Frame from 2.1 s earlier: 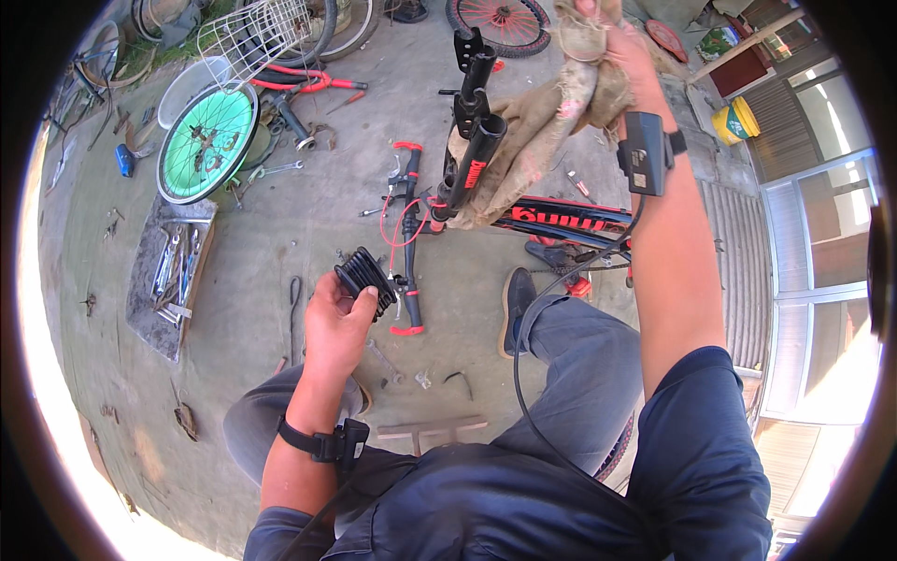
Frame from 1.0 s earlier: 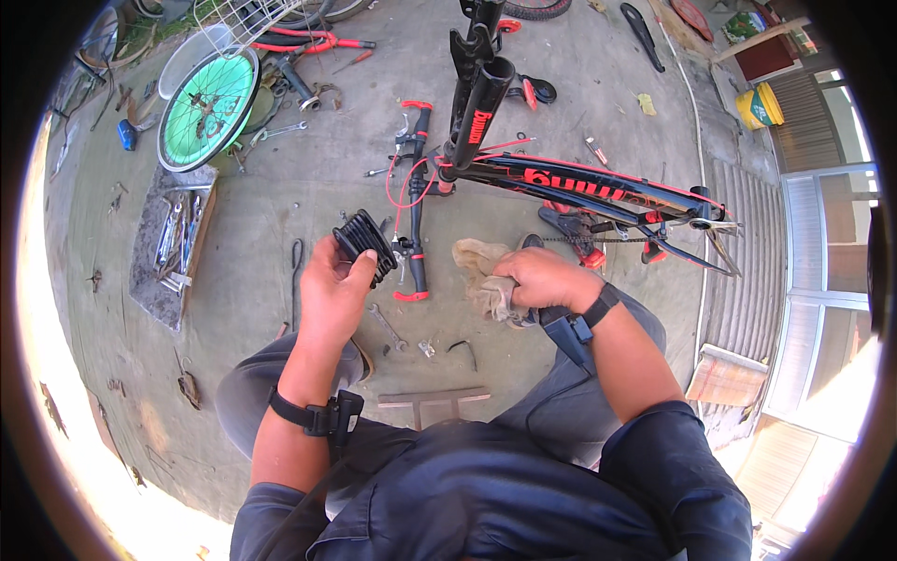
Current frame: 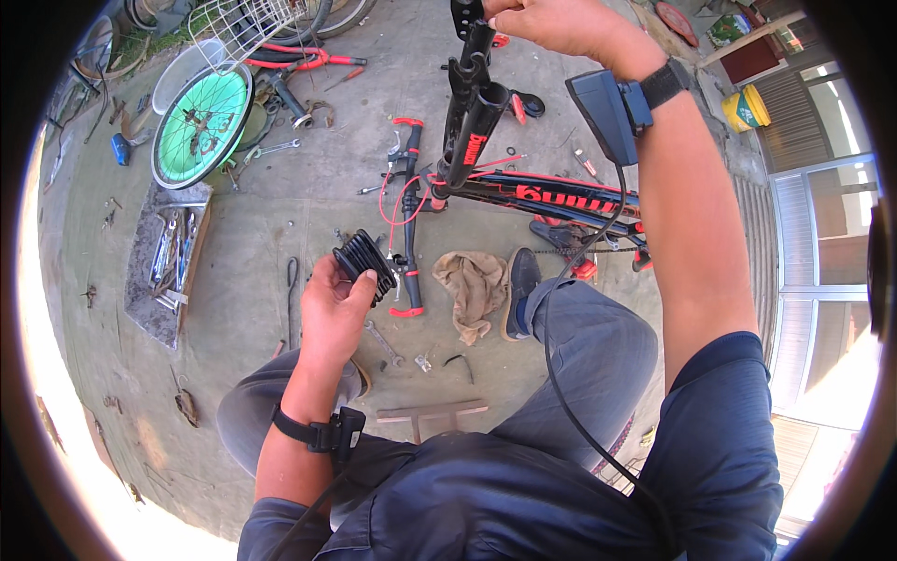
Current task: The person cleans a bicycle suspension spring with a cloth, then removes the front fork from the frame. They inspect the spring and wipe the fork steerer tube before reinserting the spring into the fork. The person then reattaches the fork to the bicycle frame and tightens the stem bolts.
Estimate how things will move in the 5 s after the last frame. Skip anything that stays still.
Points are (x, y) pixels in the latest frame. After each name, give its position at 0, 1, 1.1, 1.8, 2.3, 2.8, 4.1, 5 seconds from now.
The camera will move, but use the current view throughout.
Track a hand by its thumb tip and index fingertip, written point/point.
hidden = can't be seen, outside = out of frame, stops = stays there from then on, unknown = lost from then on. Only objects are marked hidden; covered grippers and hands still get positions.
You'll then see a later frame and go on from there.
black folding multi-tool: (364, 264) (366, 264) (366, 264) (365, 265) (367, 264) (367, 264) (435, 288) (447, 286)
left hand: (369, 272)/(360, 260) (372, 275)/(360, 259) (372, 275)/(359, 261) (372, 275)/(359, 260) (371, 274)/(360, 261) (372, 275)/(360, 262) (421, 302)/(423, 280) (416, 293)/(412, 273)
right hand: (500, 24)/(493, 19) (495, 21)/(504, 32) (491, 20)/(502, 32) (535, 13)/(526, 25) (566, 62)/(542, 62) (569, 181)/(571, 196) (436, 313)/(434, 260) (457, 287)/(428, 266)

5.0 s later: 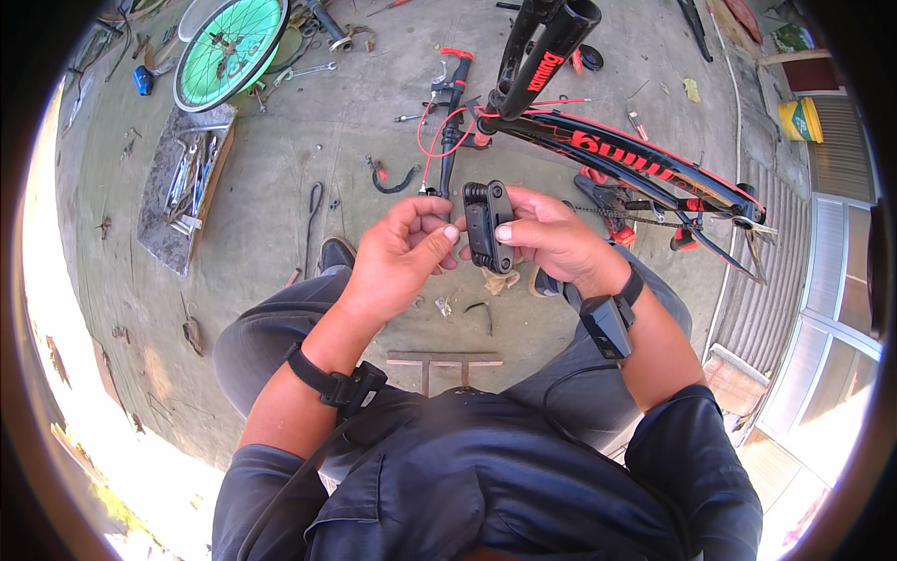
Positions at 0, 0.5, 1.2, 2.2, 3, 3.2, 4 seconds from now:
black folding multi-tool: (488, 227) (484, 228) (488, 220) (500, 206) (498, 206) (498, 206) (488, 218)
left hand: (450, 231)/(448, 208) (446, 226)/(445, 205) (437, 222)/(441, 203) (423, 212)/(442, 205) (423, 208)/(436, 207) (425, 208)/(435, 211) (437, 214)/(437, 218)
right hand: (500, 230)/(468, 202) (504, 220)/(465, 204) (496, 213)/(469, 199) (522, 180)/(480, 181) (523, 179)/(480, 181) (524, 179)/(481, 181) (512, 202)/(467, 188)

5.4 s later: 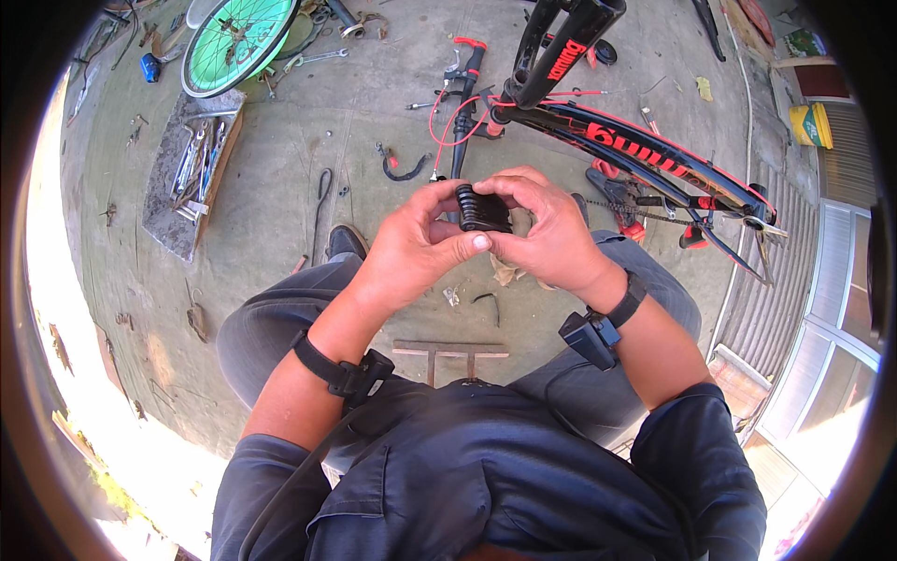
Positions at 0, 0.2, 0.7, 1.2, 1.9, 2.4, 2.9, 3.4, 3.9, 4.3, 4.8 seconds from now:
black folding multi-tool: (484, 212) (481, 219) (474, 200) (474, 202) (477, 198) (480, 197) (480, 192) (481, 192) (482, 193) (486, 195) (489, 199)
left hand: (483, 238)/(465, 189) (481, 242)/(469, 192) (459, 222)/(455, 162) (462, 225)/(457, 161) (465, 224)/(454, 162) (466, 223)/(453, 158) (459, 213)/(448, 156) (460, 213)/(449, 157) (461, 216)/(450, 159) (462, 221)/(453, 163) (465, 224)/(460, 169)
right hand: (483, 240)/(482, 186) (479, 246)/(481, 188) (507, 216)/(482, 184) (502, 214)/(482, 187) (504, 211)/(487, 183) (506, 206)/(489, 183) (530, 188)/(494, 174) stops

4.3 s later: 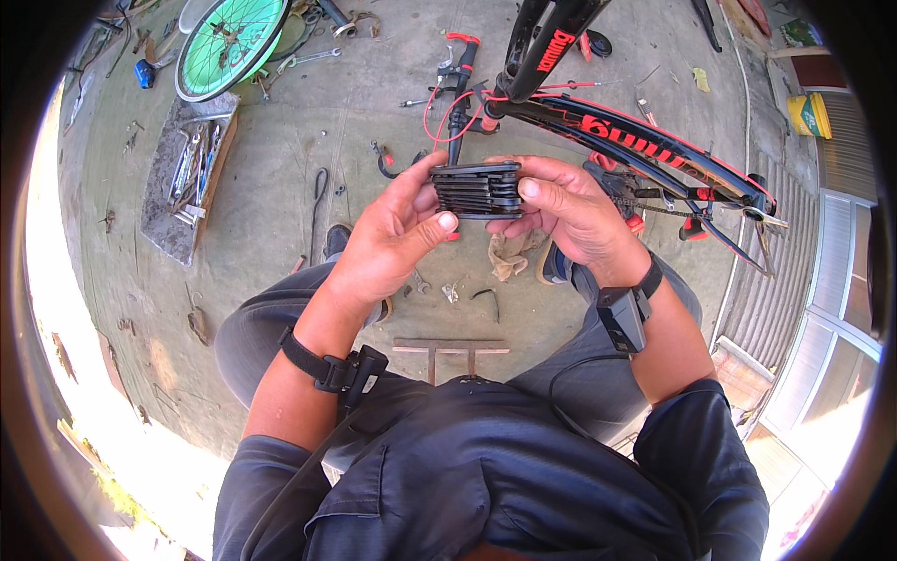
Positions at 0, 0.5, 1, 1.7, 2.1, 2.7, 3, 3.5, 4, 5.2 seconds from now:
black folding multi-tool: (478, 191) (481, 194) (482, 195) (471, 186) (473, 192) (468, 255) (455, 244) (430, 204) (456, 228) (434, 224)
left hand: (454, 217)/(445, 159) (458, 221)/(452, 165) (461, 223)/(457, 171) (455, 216)/(439, 170) (437, 222)/(415, 177) (457, 295)/(455, 251) (452, 289)/(447, 246) (426, 237)/(403, 186) (469, 264)/(452, 197) (461, 243)/(438, 217)

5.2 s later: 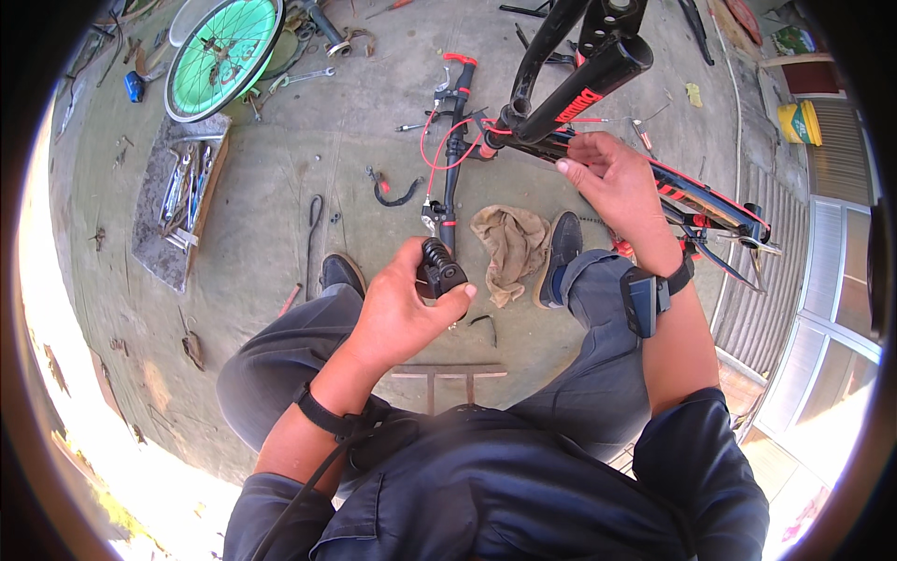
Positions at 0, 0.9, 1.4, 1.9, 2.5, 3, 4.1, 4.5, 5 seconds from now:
black folding multi-tool: (440, 269) (435, 266) (435, 267) (425, 254) (438, 168) (501, 64) (75, 124) (55, 218) hidden
black and red bicycle frame with fork and handlebar: (577, 154) (577, 149) (571, 147) (575, 151) (587, 155) (618, 152) (486, 37) (326, 34) (288, 61)
left hand: (469, 289)/(444, 261) (461, 279)/(436, 260) (463, 276)/(436, 259) (438, 253)/(430, 234) (459, 152)/(456, 139) (543, 87)/(529, 37) unknown
right hand: (561, 169)/(570, 146) (569, 159)/(579, 139) (566, 159)/(578, 140) (579, 160)/(590, 142) (693, 180)/(672, 203) (718, 183)/(697, 183) outside outside outside

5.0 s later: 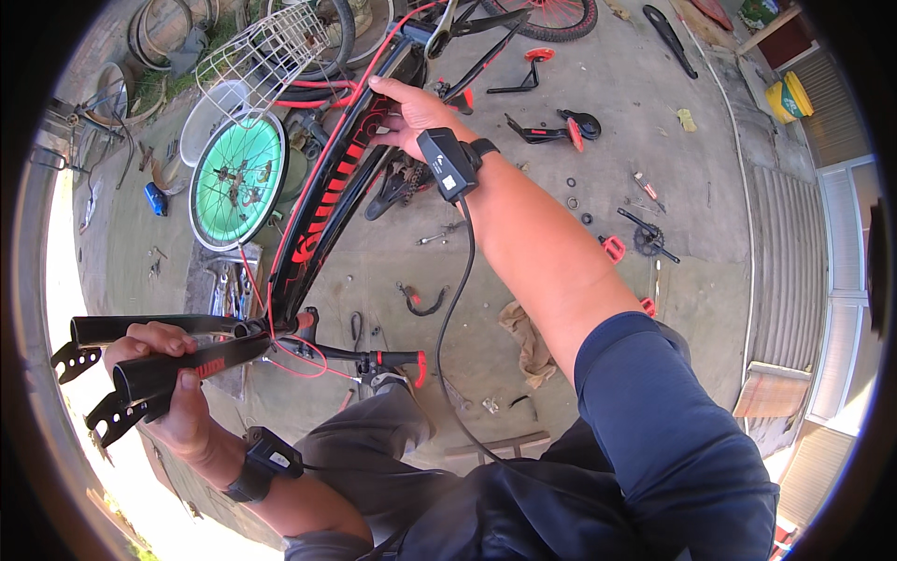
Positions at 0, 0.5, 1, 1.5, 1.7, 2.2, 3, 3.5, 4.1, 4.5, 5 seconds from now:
black folding multi-tool: hidden hidden hidden (487, 388) (573, 391) (677, 373) (384, 318) (412, 309) (400, 302) (425, 297) (485, 296)
black and red bicycle frame with fork and handlebar: (304, 247) (329, 266) (416, 260) (494, 249) (510, 272) (546, 289) (593, 251) (604, 239) (596, 235) (590, 241) (599, 255)
left hand: (189, 378)/(143, 342) (232, 356)/(160, 301) (364, 355)/(298, 316) (553, 408)/(540, 365) (599, 411)/(608, 377) (680, 394)/(684, 354) (389, 294)/(384, 291) (423, 284)/(421, 266) (425, 276)/(413, 249) (459, 284)/(441, 259) (520, 289)/(501, 271)
right hand: (373, 78)/(367, 85) (426, 99)/(442, 92) (339, 358)/(356, 341) (445, 356)/(441, 334) (501, 383)/(501, 366) (597, 349)/(594, 344) (689, 275)/(678, 288) (692, 271)/(685, 282) (653, 274)/(648, 283) (610, 279)/(612, 274) (621, 291)/(609, 288)

